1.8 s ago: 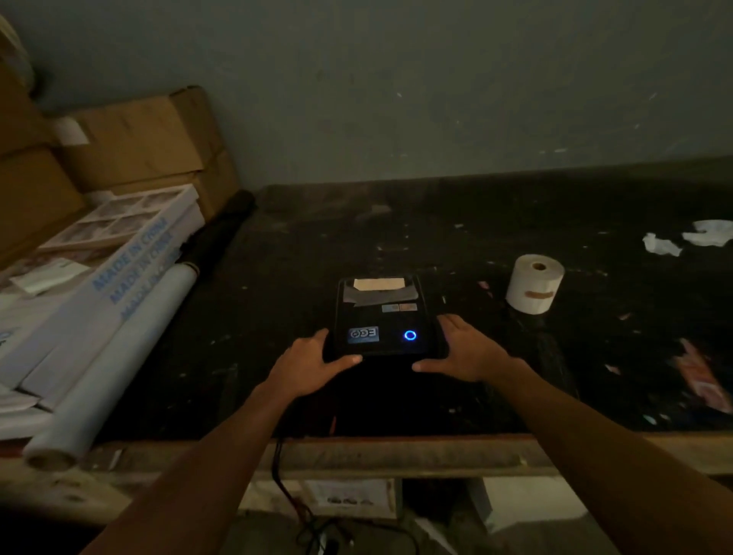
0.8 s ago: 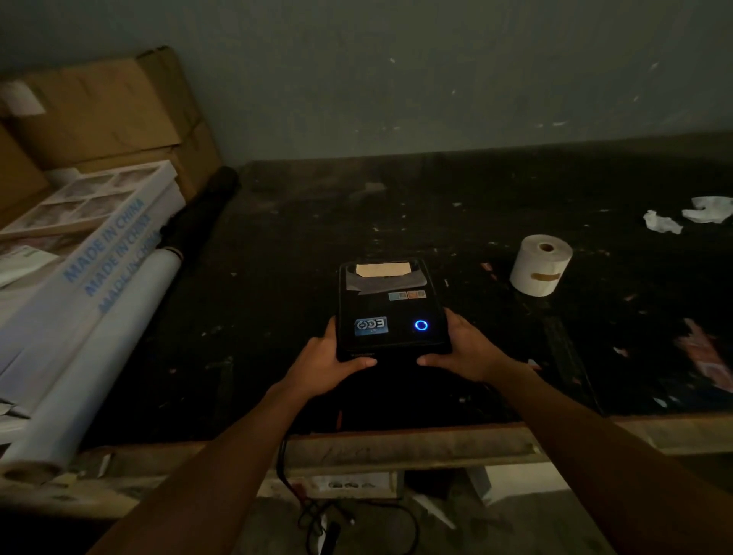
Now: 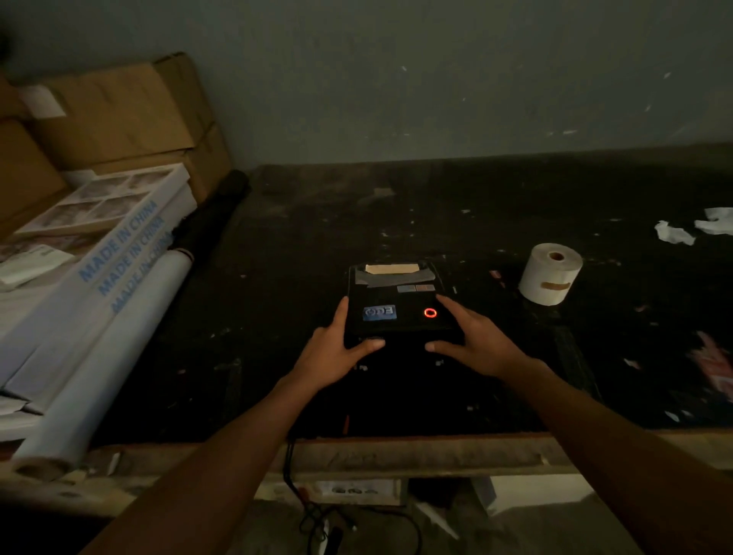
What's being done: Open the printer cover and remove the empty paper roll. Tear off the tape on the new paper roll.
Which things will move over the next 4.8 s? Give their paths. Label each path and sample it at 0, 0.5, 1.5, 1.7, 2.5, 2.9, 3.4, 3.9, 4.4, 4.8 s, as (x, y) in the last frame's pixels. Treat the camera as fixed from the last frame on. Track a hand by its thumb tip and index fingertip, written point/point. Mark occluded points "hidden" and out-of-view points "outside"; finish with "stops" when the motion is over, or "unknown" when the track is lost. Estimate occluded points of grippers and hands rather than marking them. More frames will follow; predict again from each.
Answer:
black printer cover: (397, 301) (395, 264) (392, 226) stops
empty brown cardboard core: hidden (392, 308) (392, 308) (392, 308) (395, 290) (434, 299) (506, 317) (547, 326) (532, 318) (526, 316)
black roll spindle: hidden hidden hidden hidden (419, 285) (464, 292) (541, 313) (576, 319) (559, 307) (555, 306)
black spindle end disc: hidden hidden hidden hidden (369, 283) (407, 288) (469, 303) (487, 329) hidden hidden
left hand: (383, 339)/(347, 295) (377, 251)/(346, 240) (346, 212)/(344, 224) (361, 281)/(354, 275) (375, 279)/(367, 262) (408, 277)/(405, 260) (476, 287)/(468, 279) (494, 317)/(477, 313) (516, 312)/(498, 303) (510, 315)/(494, 302)
right hand: (428, 344)/(436, 292) (421, 259)/(438, 228) (445, 190)/(457, 189) (435, 260)/(451, 253) (412, 283)/(421, 263) (458, 286)/(466, 267) (539, 303)/(549, 294) (575, 306)/(575, 301) (556, 298)/(552, 291) (560, 299)/(546, 293)

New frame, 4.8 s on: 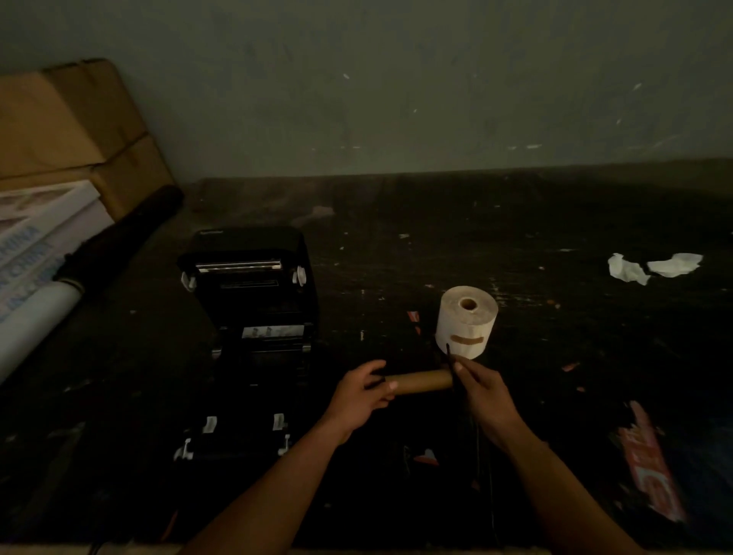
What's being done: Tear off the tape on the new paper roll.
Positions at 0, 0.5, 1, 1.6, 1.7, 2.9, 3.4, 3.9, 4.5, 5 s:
empty brown cardboard core: (418, 382) (389, 385) (412, 398) stops
white paper roll: (466, 322) (466, 322) (466, 322) (465, 323) (462, 324) (449, 335) stops
black roll spindle: (451, 372) (474, 399) (478, 401) hidden hidden hidden hidden hidden hidden hidden
brown tape strip: (466, 339) (466, 339) (466, 339) (464, 340) (462, 339) (458, 340) (463, 333) (463, 330) (499, 361) (498, 362)
left hand: (394, 383)/(386, 361) (368, 384)/(351, 361) (395, 414)/(381, 375) (433, 354)/(404, 317) (444, 354)/(419, 311) (459, 330)/(428, 300) (463, 324)/(429, 301) (459, 316)/(425, 300) stops
right hand: (457, 365)/(444, 354) (508, 380)/(501, 366) (494, 391)/(497, 375) (466, 326)/(477, 285) (456, 330)/(468, 283) (465, 301)/(480, 304) (470, 318)/(471, 287) (463, 311)/(459, 289) (505, 347)/(503, 329) (501, 345)/(508, 323)

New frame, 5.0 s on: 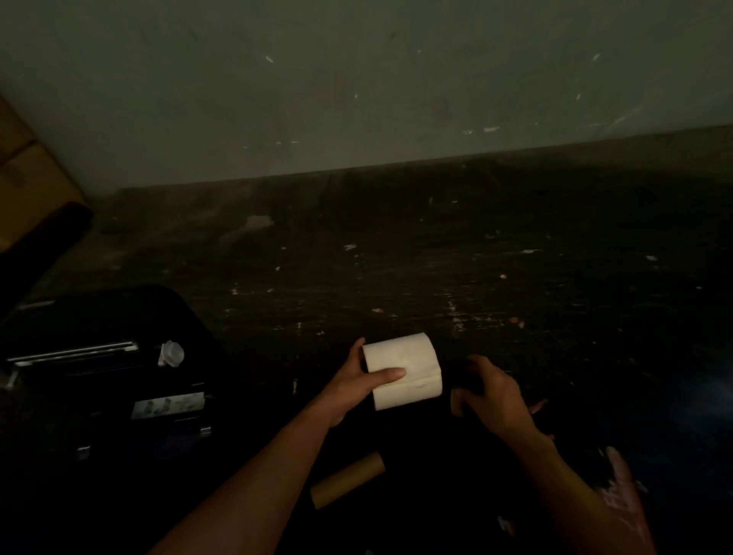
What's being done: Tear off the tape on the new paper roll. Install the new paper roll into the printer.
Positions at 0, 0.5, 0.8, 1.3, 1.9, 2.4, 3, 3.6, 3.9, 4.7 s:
white paper roll: (403, 371) (402, 374) (396, 370) (356, 430) (321, 476) (332, 455) (367, 413) (395, 424) (391, 433) (354, 402)
black roll spindle: hidden hidden hidden hidden (437, 452) (443, 448) (470, 399) (459, 443) (408, 438) (277, 425)
left hand: (402, 373)/(364, 340) (409, 379)/(350, 337) (391, 369)/(349, 324) (323, 457)/(304, 382) (297, 510)/(268, 436) (307, 502)/(266, 408) (344, 451)/(313, 368) (378, 467)/(348, 378) (373, 485)/(343, 378) (249, 396)/(258, 368)
right hand: (457, 387)/(465, 357) (418, 349)/(444, 333) (416, 351)/(446, 330) (422, 423)/(453, 396) (430, 462)/(442, 443) (450, 456)/(472, 409) (487, 407)/(535, 351) (450, 422)/(442, 388) (406, 456)/(431, 368) (358, 419)/(373, 366)

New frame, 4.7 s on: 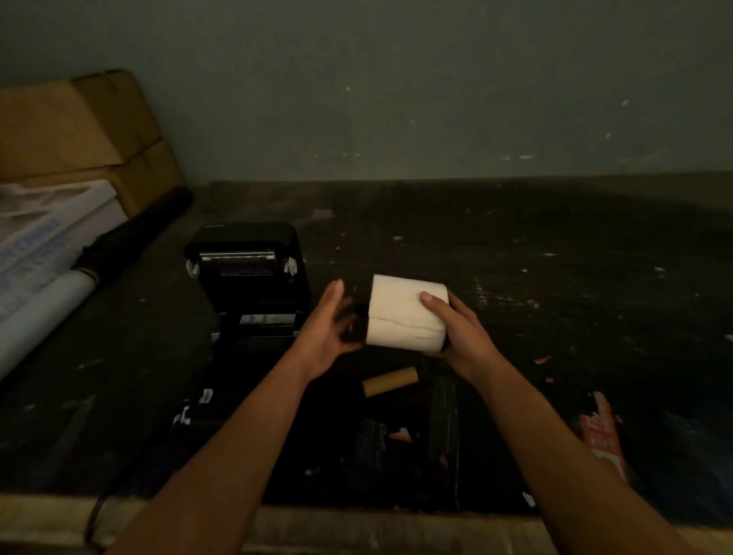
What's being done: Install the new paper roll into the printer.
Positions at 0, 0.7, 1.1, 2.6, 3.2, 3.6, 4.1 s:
white paper roll: (407, 314) (415, 327) (413, 322) (363, 309) (223, 339) (230, 330) (238, 337)
black roll spindle: (361, 309) (373, 323) (371, 319) (402, 297) (262, 320) (267, 317) (274, 334)
black spindle end disc: hidden (351, 390) (349, 349) (319, 309) (173, 346) (184, 339) (194, 330)
left hand: (349, 284)/(344, 284) (348, 394)/(350, 353) (348, 352)/(329, 327) (335, 297)/(328, 269) (205, 341)/(200, 310) (205, 333)/(199, 309) (216, 334)/(213, 299)
right hand: (418, 297)/(423, 288) (424, 310)/(427, 305) (423, 305)/(424, 299) (368, 296)/(390, 272) (221, 320)/(266, 293) (269, 311)/(281, 294) (275, 333)/(290, 310)

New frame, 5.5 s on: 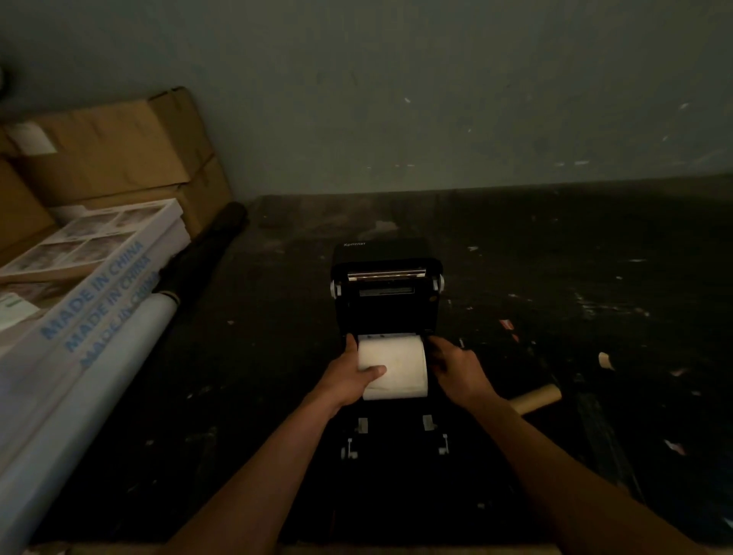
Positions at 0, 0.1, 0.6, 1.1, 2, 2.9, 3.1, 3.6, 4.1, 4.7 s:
left hand: (384, 363)/(349, 329) (385, 365)/(353, 330) (384, 372)/(360, 343) (370, 387)/(344, 353) (369, 407)/(352, 351) (368, 404)/(356, 353) (366, 407)/(354, 354) (367, 406)/(350, 352) (363, 409)/(347, 342) (373, 426)/(372, 372)
right hand: (435, 364)/(425, 335) (434, 363)/(423, 337) (430, 374)/(423, 367) (414, 384)/(429, 359) (422, 404)/(432, 369) (424, 402)/(430, 366) (424, 402)/(430, 368) (425, 409)/(430, 374) (404, 415)/(399, 377) (401, 419)/(392, 386)

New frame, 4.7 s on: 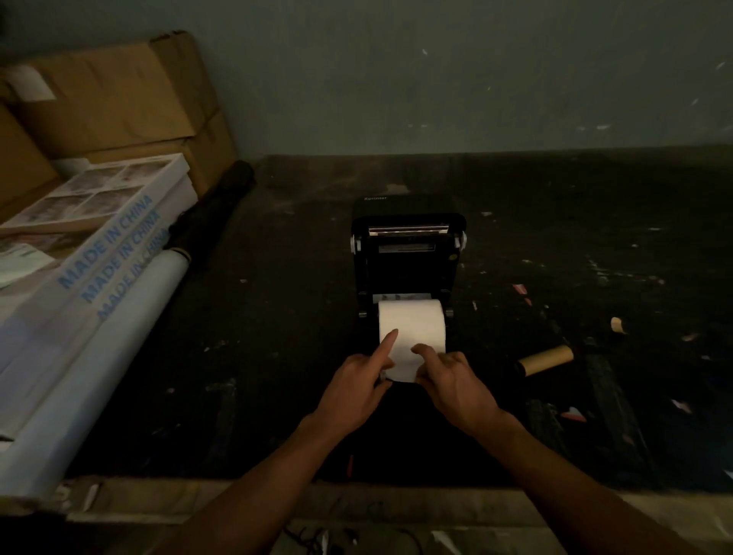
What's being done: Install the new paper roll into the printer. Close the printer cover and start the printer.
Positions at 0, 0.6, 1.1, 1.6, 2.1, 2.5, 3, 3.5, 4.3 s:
white paper roll: (411, 332) (410, 331) (411, 332) (414, 331) (409, 330) (407, 330) (408, 329) (412, 334) (412, 348)
left hand: (391, 379)/(393, 326) (390, 382)/(399, 333) (394, 383)/(388, 332) (385, 381)/(393, 337) (386, 403)/(393, 355) (388, 426)/(389, 370) (392, 459)/(380, 388) (394, 473)/(389, 402) (375, 195)/(345, 196)
right hand: (419, 372)/(410, 342) (418, 387)/(412, 355) (424, 378)/(411, 352) (436, 387)/(423, 355) (443, 404)/(430, 371) (444, 418)/(434, 377) (448, 453)/(445, 403) (454, 471)/(453, 417) (444, 206)/(467, 191)

